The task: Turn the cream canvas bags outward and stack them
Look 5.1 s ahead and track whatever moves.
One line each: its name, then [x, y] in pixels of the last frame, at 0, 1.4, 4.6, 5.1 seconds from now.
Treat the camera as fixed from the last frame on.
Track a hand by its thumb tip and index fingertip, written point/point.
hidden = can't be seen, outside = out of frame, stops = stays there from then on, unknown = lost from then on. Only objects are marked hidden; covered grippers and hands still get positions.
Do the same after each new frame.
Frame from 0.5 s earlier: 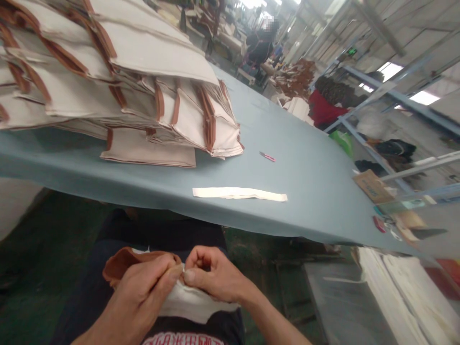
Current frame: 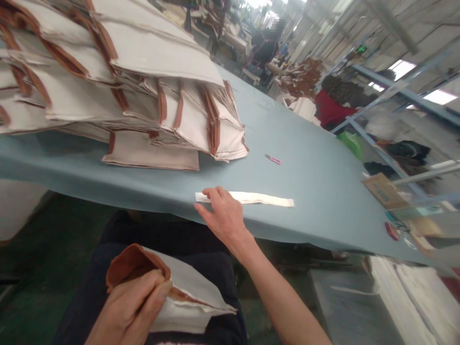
cream canvas bag with brown lining: [171, 289] [184, 255] [196, 253] [196, 253]
left hand: [165, 280]/[159, 311] [195, 210]/[197, 202] [216, 225]/[216, 219] [225, 210]/[223, 191]
right hand: [198, 204]/[203, 197] [213, 183]/[212, 193] unknown

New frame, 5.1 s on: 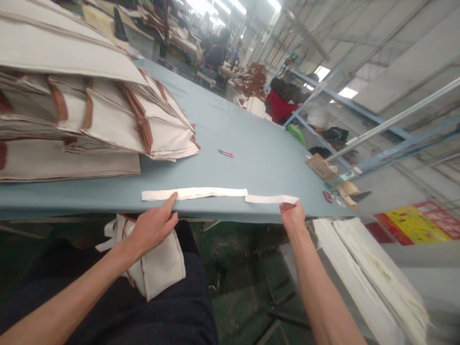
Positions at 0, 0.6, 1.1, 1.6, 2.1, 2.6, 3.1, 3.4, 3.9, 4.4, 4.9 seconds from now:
cream canvas bag with brown lining: [152, 262] [152, 262] [152, 262] [152, 262] [152, 262] [152, 262] [85, 328] [87, 325] [86, 328] [91, 337] outside
white strip: hidden [291, 200] [225, 208] [165, 264] [138, 285] [115, 287] [125, 288] [113, 301] [113, 304] outside outside
left hand: [175, 211]/[174, 194] [178, 213]/[174, 192] [196, 261]/[200, 263] [149, 253]/[171, 242] [154, 292]/[176, 288] [144, 305]/[153, 326] [25, 322]/outside outside outside outside outside

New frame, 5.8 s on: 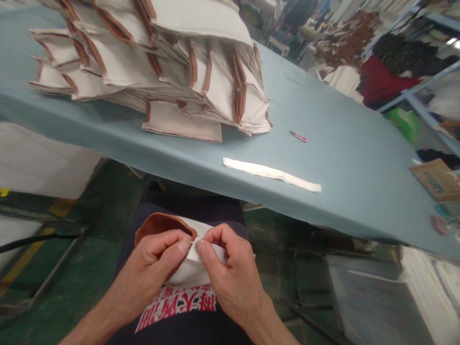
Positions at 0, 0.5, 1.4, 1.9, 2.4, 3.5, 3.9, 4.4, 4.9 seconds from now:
cream canvas bag with brown lining: [183, 253] [184, 251] [191, 239] [187, 239] [198, 246] [213, 246] [212, 248] [209, 257] [205, 267]
white strip: [197, 251] [196, 250] [204, 247] [202, 254] [221, 275] [230, 288] [225, 297] [230, 312] [229, 331]
left hand: [192, 240]/[185, 267] [192, 237]/[183, 265] [198, 243]/[200, 253] [190, 249]/[189, 260] [193, 244]/[196, 266] [204, 240]/[210, 246] [198, 245]/[209, 251] [195, 256]/[210, 262] [206, 273]/[199, 306]
right hand: [200, 241]/[203, 253] [200, 241]/[202, 253] [204, 237]/[212, 250] [184, 240]/[204, 245] [193, 236]/[208, 245] [204, 247]/[230, 246] [207, 255]/[231, 252] [207, 284]/[226, 271] [202, 309]/[217, 281]

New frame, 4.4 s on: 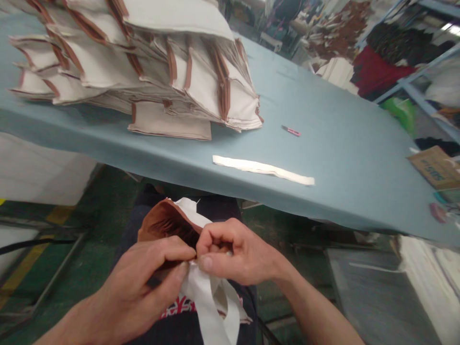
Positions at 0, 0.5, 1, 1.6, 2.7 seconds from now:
cream canvas bag with brown lining: [188, 254] [186, 264] [186, 278] [185, 255] [153, 253]
white strip: [208, 309] [208, 328] [215, 332] [206, 271] hidden
left hand: [177, 255]/[191, 260] [187, 270]/[182, 304] [197, 284]/[189, 314] [178, 234]/[165, 269] [160, 236]/[155, 269]
right hand: [182, 281]/[208, 268] [178, 307]/[200, 278] [186, 284]/[204, 279] [200, 204]/[204, 220] [162, 251]/[182, 258]

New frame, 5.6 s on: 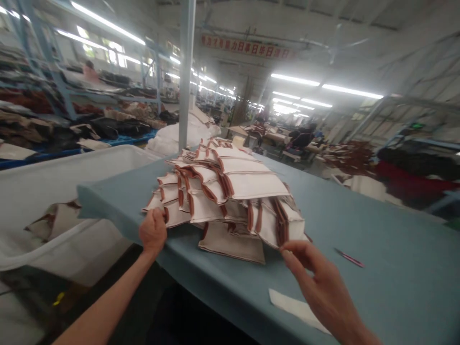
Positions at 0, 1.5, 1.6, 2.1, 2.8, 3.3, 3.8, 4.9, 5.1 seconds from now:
cream canvas bag with brown lining: [255, 185] outside outside outside outside outside outside outside outside
left hand: [168, 207]/[161, 205] [174, 247]/[182, 258] [202, 296]/[206, 321] outside outside outside outside outside outside

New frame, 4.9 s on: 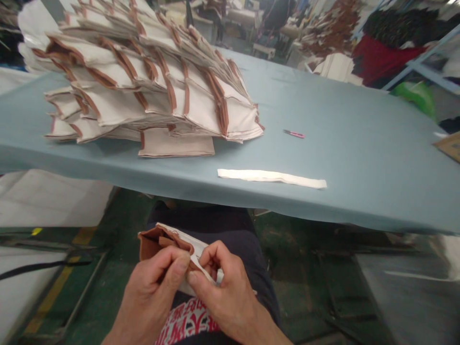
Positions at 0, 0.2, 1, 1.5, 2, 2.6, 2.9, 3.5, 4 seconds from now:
cream canvas bag with brown lining: [180, 257] [183, 256] [182, 274] [178, 278] [177, 267] [183, 294] [186, 291] [191, 288] [190, 295]
left hand: [188, 253]/[190, 279] [195, 253]/[195, 272] [191, 260]/[173, 291] [187, 255]/[185, 285] [176, 258]/[173, 287] [174, 285]/[180, 302] [176, 280]/[167, 312] [183, 267]/[160, 302] [186, 280]/[160, 304]
right hand: [190, 279]/[201, 276] [192, 274]/[204, 272] [180, 295]/[210, 298] [176, 296]/[207, 294] [184, 293]/[202, 288] [158, 310]/[167, 264] [177, 278]/[183, 279] [192, 256]/[198, 272] [191, 271]/[194, 283]

